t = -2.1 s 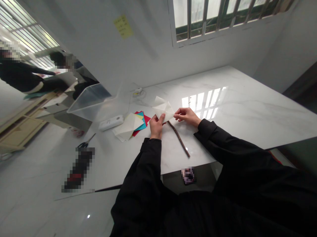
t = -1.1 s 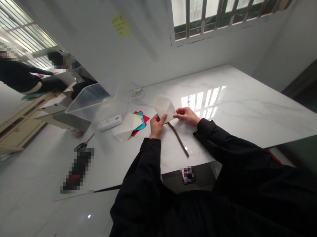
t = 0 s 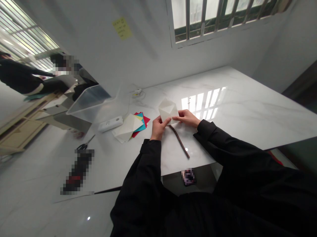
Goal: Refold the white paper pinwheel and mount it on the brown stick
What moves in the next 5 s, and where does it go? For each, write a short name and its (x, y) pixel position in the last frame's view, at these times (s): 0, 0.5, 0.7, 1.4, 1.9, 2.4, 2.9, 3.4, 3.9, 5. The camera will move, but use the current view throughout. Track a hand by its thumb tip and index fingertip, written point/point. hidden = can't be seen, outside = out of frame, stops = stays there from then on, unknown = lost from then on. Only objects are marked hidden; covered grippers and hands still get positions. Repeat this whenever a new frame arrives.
white paper pinwheel: (168, 111) (170, 111) (174, 108) (174, 118) (172, 116) (174, 116) (172, 115) (171, 115) (169, 114) (168, 113)
left hand: (171, 118)/(169, 115) (172, 115)/(170, 113) (175, 114)/(172, 110) (170, 111)/(168, 111) (173, 114)/(166, 105) (174, 116)/(169, 106) (171, 113)/(166, 106) (172, 113)/(169, 111) (169, 112)/(165, 111) (168, 111)/(163, 110)
right hand: (171, 118)/(173, 119) (172, 116)/(172, 117) (173, 114)/(173, 114) (172, 117)/(172, 117) (171, 117)/(170, 116) (173, 113)/(173, 113) (173, 114)/(174, 114) (172, 114)/(173, 115) (174, 111)/(176, 115) (186, 102)/(186, 104)

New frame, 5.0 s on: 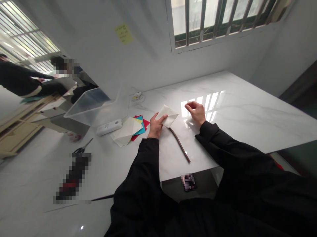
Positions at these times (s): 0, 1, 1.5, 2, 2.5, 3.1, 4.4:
left hand: (168, 114)/(163, 113) (171, 116)/(166, 114) (172, 116)/(167, 114) (171, 116)/(168, 115) stops
right hand: (186, 106)/(186, 107) (190, 105)/(190, 105) (185, 106)/(186, 105) (174, 116)/(175, 114) (173, 119)/(173, 119) (173, 118)/(173, 118) (174, 114)/(175, 115)

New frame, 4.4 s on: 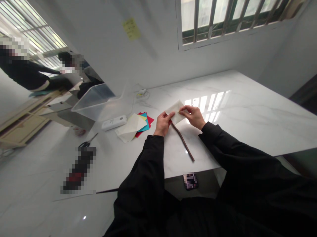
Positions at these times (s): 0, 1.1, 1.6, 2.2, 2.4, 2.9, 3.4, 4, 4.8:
small metal pin: hidden hidden hidden hidden hidden (198, 105) (197, 106) (192, 110) (186, 113)
right hand: (179, 112)/(179, 112) (178, 112)/(178, 113) (177, 114)/(178, 113) (196, 103)/(194, 104) (201, 104)/(199, 106) (203, 103)/(200, 104) (198, 104)/(198, 104) (190, 105)/(191, 106) (182, 113)/(184, 112)

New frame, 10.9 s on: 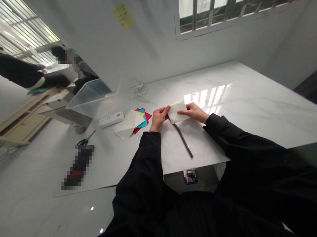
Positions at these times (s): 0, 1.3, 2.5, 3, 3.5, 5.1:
white paper pinwheel: (177, 112) (176, 113) (165, 106) (168, 108) stops
left hand: (172, 106)/(172, 110) (178, 113)/(176, 112) (165, 105)/(162, 105) (168, 107)/(165, 108) (170, 108)/(168, 108) (170, 108)/(168, 108)
right hand: (177, 112)/(178, 113) (175, 114)/(182, 117) (177, 110)/(177, 109) (182, 106)/(182, 107) (180, 106)/(182, 104) (179, 103)/(182, 103)

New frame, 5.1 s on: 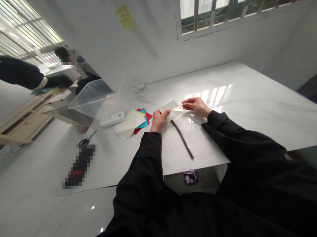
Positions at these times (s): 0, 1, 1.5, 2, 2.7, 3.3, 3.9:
left hand: (171, 109)/(169, 109) (176, 111)/(174, 114) (176, 112)/(174, 113) (176, 113)/(175, 114) (177, 111)/(176, 110) stops
right hand: (180, 104)/(183, 104) (176, 112)/(177, 112) (176, 111)/(177, 112) (176, 112)/(177, 112) (176, 111)/(177, 112) (175, 110)/(174, 101) (174, 110)/(175, 107)

